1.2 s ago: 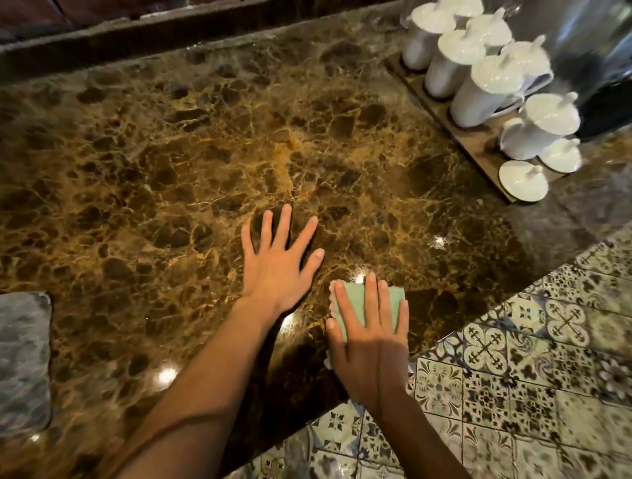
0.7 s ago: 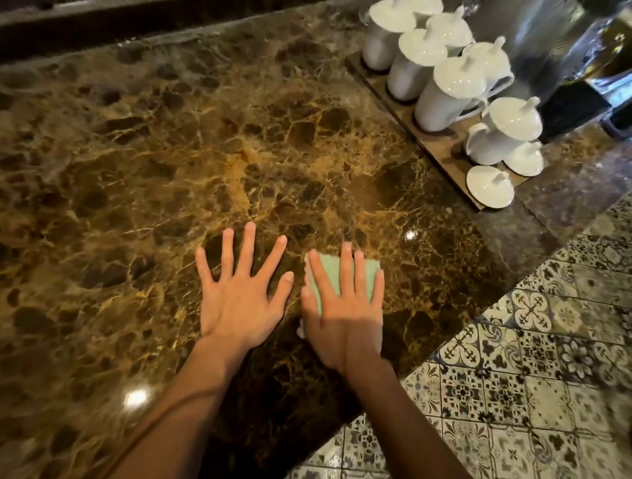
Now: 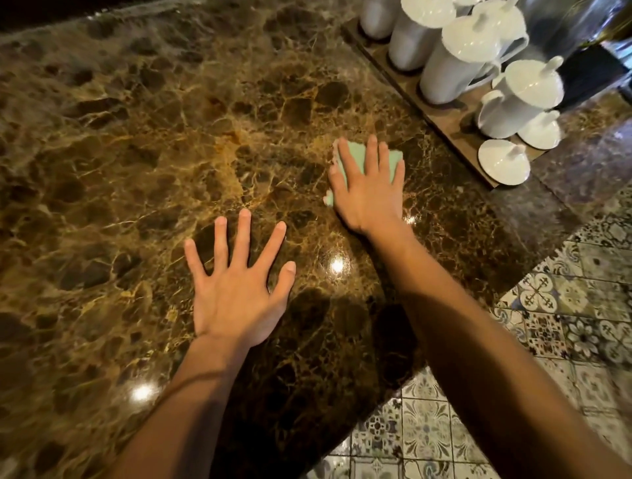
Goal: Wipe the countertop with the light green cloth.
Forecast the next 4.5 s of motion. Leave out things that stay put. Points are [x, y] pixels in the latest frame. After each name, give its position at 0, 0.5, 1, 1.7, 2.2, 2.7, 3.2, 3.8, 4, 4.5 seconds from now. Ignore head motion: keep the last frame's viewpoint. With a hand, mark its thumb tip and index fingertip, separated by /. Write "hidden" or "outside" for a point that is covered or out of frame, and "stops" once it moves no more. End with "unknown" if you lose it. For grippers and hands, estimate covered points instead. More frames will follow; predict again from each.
light green cloth: [365, 170] [375, 324] [397, 132] [410, 321] [428, 163] [466, 216] [496, 273] [483, 283] [469, 297] [350, 392]
left hand: [289, 261]/[279, 219] [289, 262]/[278, 221] [289, 265]/[278, 224] [289, 264]/[279, 224] [291, 265]/[279, 226] [291, 264]/[279, 225] [292, 265]/[278, 225] [286, 280]/[271, 240] [286, 322]/[273, 274] outside/[175, 422]
right hand: [337, 169]/[346, 142] [341, 330]/[347, 286] [376, 124]/[382, 106] [380, 327]/[381, 285] [410, 161]/[408, 136] [445, 217]/[442, 185] [469, 266]/[474, 233] [458, 274]/[474, 245] [441, 289]/[463, 260] [316, 390]/[353, 349]

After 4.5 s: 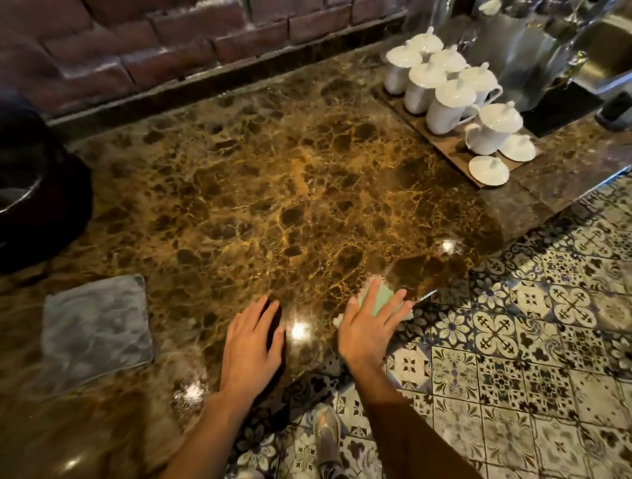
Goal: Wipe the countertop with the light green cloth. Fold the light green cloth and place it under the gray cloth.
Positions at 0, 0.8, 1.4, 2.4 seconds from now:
light green cloth: [375, 304] [194, 419] outside [36, 422]
left hand: [282, 327]/[276, 304] [138, 449]/[146, 436] [54, 457]/[43, 461] outside
right hand: [354, 299]/[377, 280] [132, 407]/[182, 384] [74, 451]/[101, 412] [45, 392]/[53, 382]

